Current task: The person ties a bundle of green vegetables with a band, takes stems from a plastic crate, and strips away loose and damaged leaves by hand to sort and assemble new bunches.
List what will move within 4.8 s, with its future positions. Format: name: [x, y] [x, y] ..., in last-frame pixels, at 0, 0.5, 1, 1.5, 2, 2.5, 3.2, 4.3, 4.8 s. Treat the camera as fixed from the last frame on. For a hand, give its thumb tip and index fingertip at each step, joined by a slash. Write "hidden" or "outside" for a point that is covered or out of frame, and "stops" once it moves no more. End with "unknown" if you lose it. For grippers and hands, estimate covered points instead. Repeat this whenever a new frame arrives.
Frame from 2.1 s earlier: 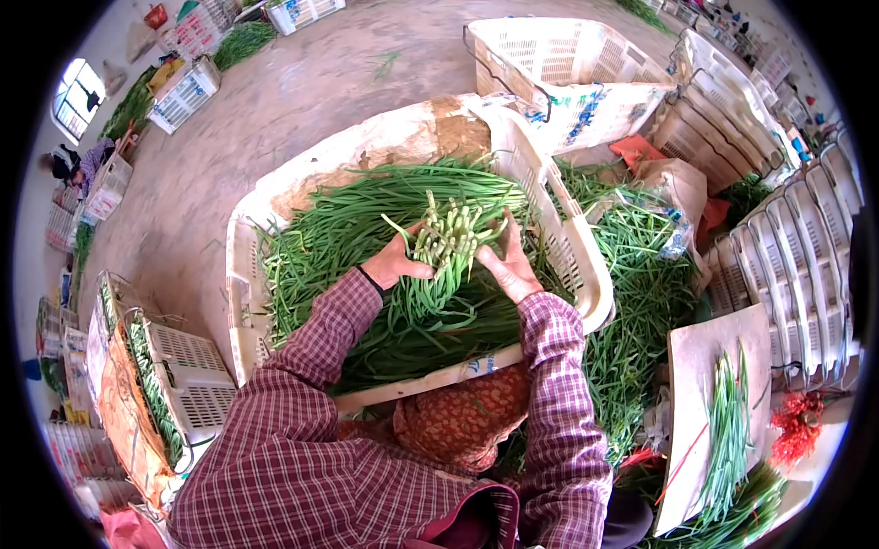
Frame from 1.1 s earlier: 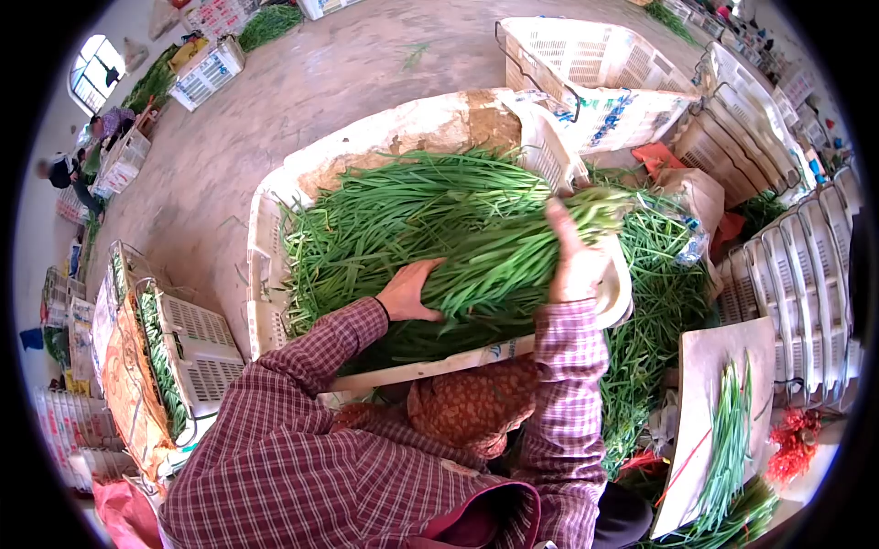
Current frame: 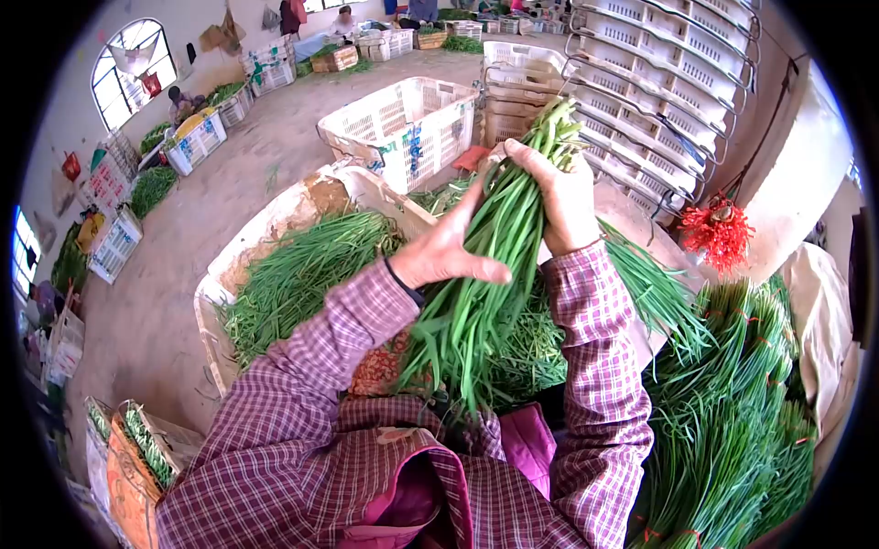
bunch of green chives with pale stem ends: [497, 254] [483, 281] [468, 297] [414, 278] [386, 278] [393, 283] [415, 283] [392, 273] [382, 276]
left hand: [497, 280]/[478, 165] [471, 329]/[483, 280] [463, 346]/[465, 292] [384, 324]/[400, 286] [359, 323]/[376, 285] [373, 327]/[380, 288] [397, 317]/[403, 276] [374, 296]/[381, 254] [352, 292]/[398, 252]
right hand: [513, 152]/[525, 141] [555, 219]/[553, 200] [474, 294]/[514, 251] [553, 280]/[556, 270] [538, 319]/[555, 285] [555, 267]/[558, 264] [526, 261]/[533, 271] [554, 269]/[564, 269] [476, 265]/[484, 253]

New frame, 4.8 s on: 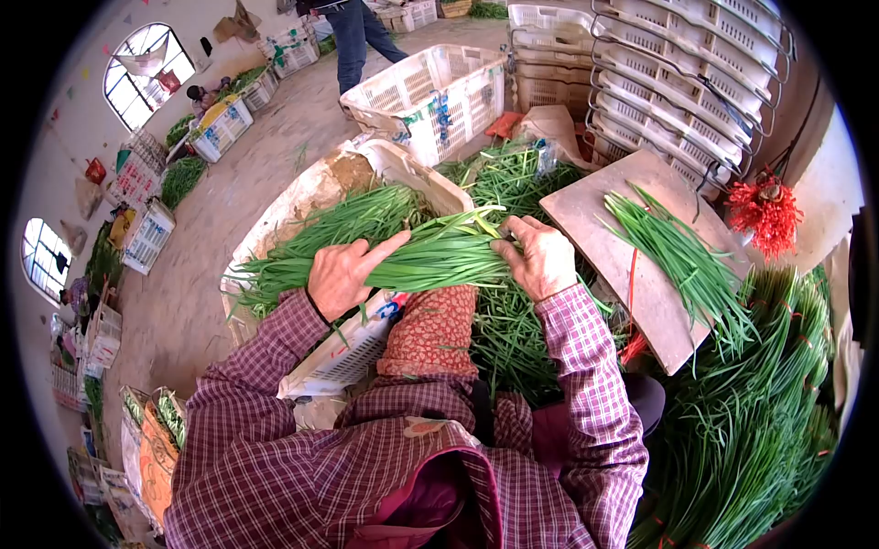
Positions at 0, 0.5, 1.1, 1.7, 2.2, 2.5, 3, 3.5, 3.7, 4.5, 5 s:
bunch of green chives with pale stem ends: [391, 261] [362, 250] [389, 261] [386, 257] [384, 246] [395, 249] [410, 254] [411, 261] [407, 258] [419, 273] [411, 274]
left hand: [361, 279]/[407, 234] [324, 273]/[365, 225] [352, 270]/[406, 233] [350, 267]/[404, 229] [337, 262]/[380, 217] [350, 264]/[386, 219] [398, 292]/[401, 247] [405, 298]/[410, 259] [402, 298]/[406, 260] [405, 322]/[414, 281] [390, 323]/[401, 284]
right hand: [496, 247]/[506, 233] [600, 259]/[604, 252] [521, 237]/[534, 239] [480, 242]/[513, 254] [570, 256]/[577, 256] [553, 241]/[554, 242] [513, 264]/[525, 257] [482, 252]/[497, 257] [501, 251]/[488, 265] [503, 228]/[517, 232] [568, 230]/[573, 226]

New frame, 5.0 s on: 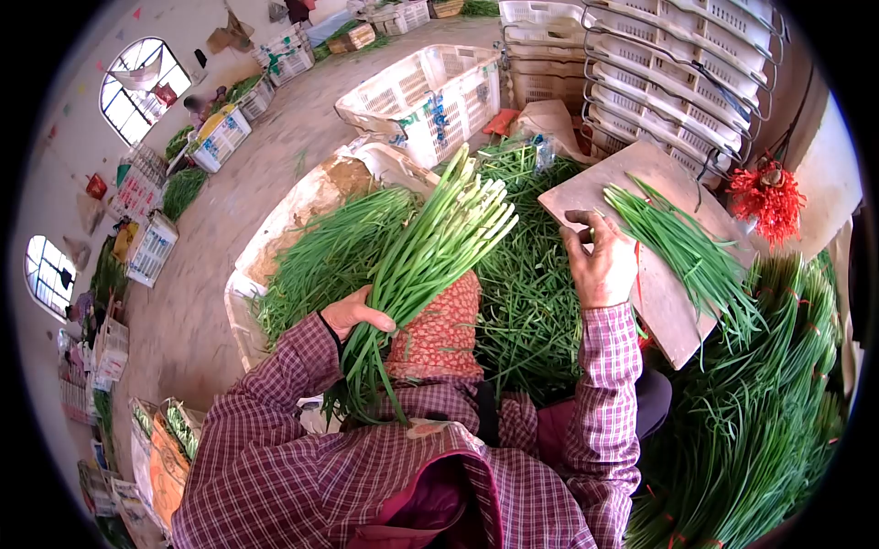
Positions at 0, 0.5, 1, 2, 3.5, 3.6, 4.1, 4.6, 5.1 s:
bunch of green chives with pale stem ends: [409, 277] [415, 284] [414, 283] [418, 276] [482, 309] [480, 310] [487, 310] [477, 314] [456, 313]
left hand: [390, 327]/[400, 287] [392, 338]/[406, 288] [390, 335]/[400, 288] [392, 330]/[413, 306] [520, 257]/[522, 202] [515, 251]/[516, 205] [486, 247]/[491, 218] [482, 257]/[482, 235] [429, 227]/[437, 215]
right hand: [565, 226]/[570, 222] [501, 236]/[513, 231] [550, 222]/[557, 220] [587, 212]/[548, 198] [471, 266]/[522, 216] [470, 270]/[523, 215] [497, 247]/[520, 209] [502, 234]/[503, 217] [529, 218]/[540, 210]

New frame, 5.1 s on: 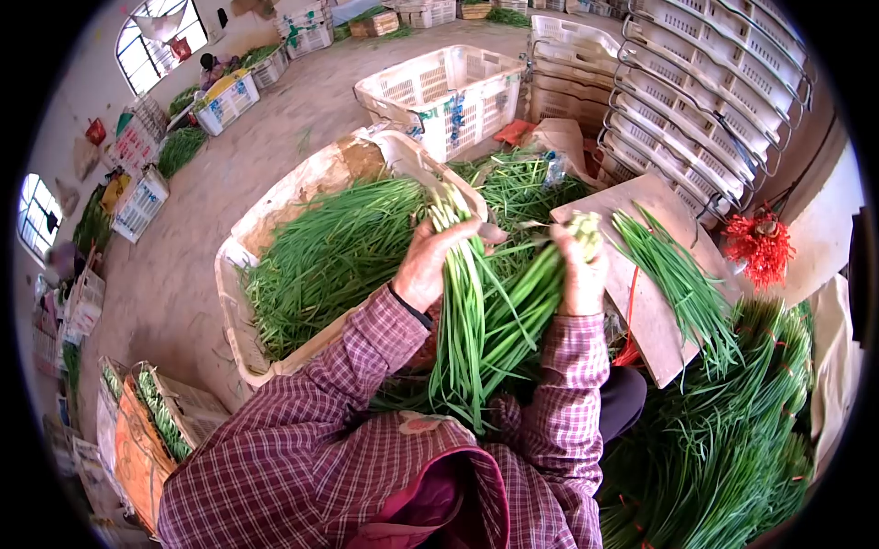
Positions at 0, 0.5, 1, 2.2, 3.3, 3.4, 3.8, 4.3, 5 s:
bunch of green chives with pale stem ends: [483, 309] [399, 288] [464, 305] [444, 313] [444, 318] [444, 318] [432, 323] [443, 322] [445, 290]
left hand: [471, 222]/[477, 213] [423, 185]/[435, 180] [482, 251]/[491, 228] [428, 230]/[465, 225] [451, 256]/[479, 247] [452, 258]/[483, 249] [454, 249]/[476, 244] [463, 285]/[495, 263] [457, 217]/[479, 201]
right hand: [564, 230]/[572, 225] [602, 214]/[609, 195] [488, 213]/[490, 205] [436, 237]/[465, 211] [482, 264]/[485, 255] [489, 252]/[497, 251] [462, 291]/[479, 271] [560, 207]/[566, 190] [457, 222]/[484, 150]

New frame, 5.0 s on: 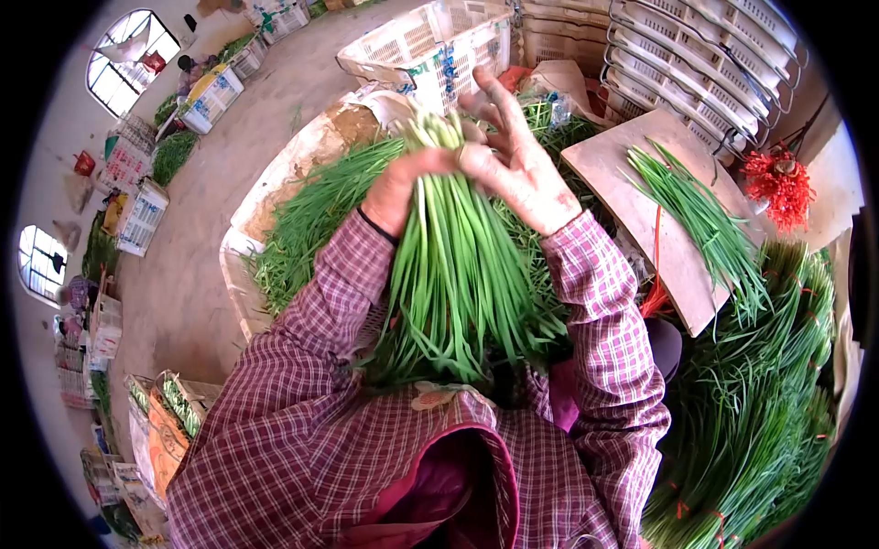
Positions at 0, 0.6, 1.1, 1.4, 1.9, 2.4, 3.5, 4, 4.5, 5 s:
bunch of green chives with pale stem ends: [450, 247] [348, 134] [365, 139] [349, 119] [378, 53] [410, 183] [429, 282] [441, 280] [446, 263] [556, 207]
left hand: [453, 161]/[477, 142] [261, 40]/[270, 16] [300, 41]/[310, 20] [335, 46]/[351, 28] outside [515, 252]/[518, 246] [522, 363]/[534, 351] [511, 369]/[514, 360] [528, 336]/[554, 322] [595, 214]/[596, 201]
right hand: [452, 166]/[475, 84] [588, 207]/[590, 195] [469, 123]/[476, 105] [520, 87]/[525, 76] outside [619, 197]/[617, 180] [479, 290]/[481, 291] [574, 276]/[574, 269] [648, 308]/[649, 259] [529, 271]/[613, 177]

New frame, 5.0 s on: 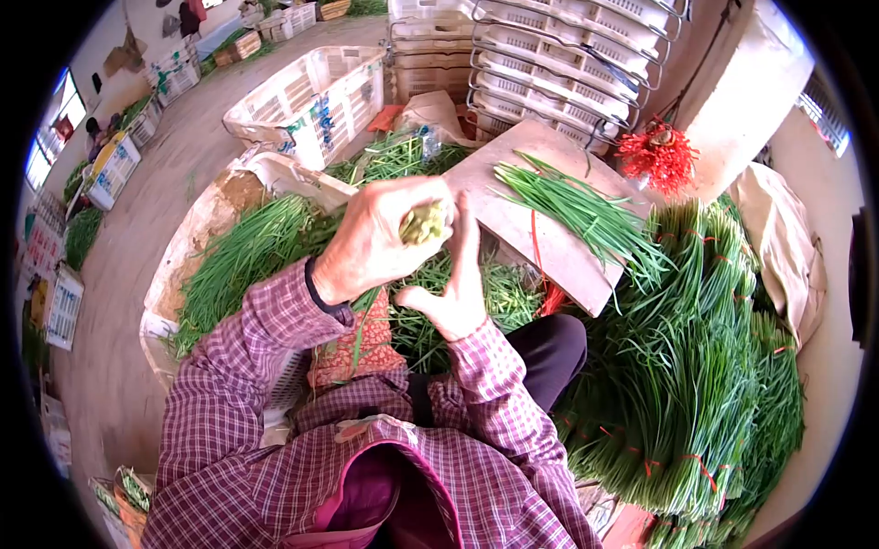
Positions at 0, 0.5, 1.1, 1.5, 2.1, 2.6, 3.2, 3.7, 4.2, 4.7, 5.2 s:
bunch of green chives with pale stem ends: [405, 240] [643, 135] [598, 182] [580, 181] [569, 181] [578, 172] [567, 179] [557, 183] [566, 192] stops
left hand: [442, 237]/[439, 227] [689, 136]/[682, 47] [518, 182]/[520, 180] [533, 184]/[528, 181] [509, 148]/[512, 147] [537, 165]/[531, 151] [445, 150]/[426, 135] [502, 130]/[499, 132] [537, 198]/[548, 146] [516, 161]/[508, 161] [514, 162]/[505, 163]
right hand: [393, 300]/[460, 199] [598, 136]/[678, 86] [596, 190]/[609, 152] [571, 182]/[582, 150] [561, 187]/[574, 159] [571, 181]/[580, 154] [556, 186]/[567, 155] [539, 208]/[548, 152] [538, 211]/[553, 161] [541, 210]/[560, 166] [542, 209]/[561, 166]

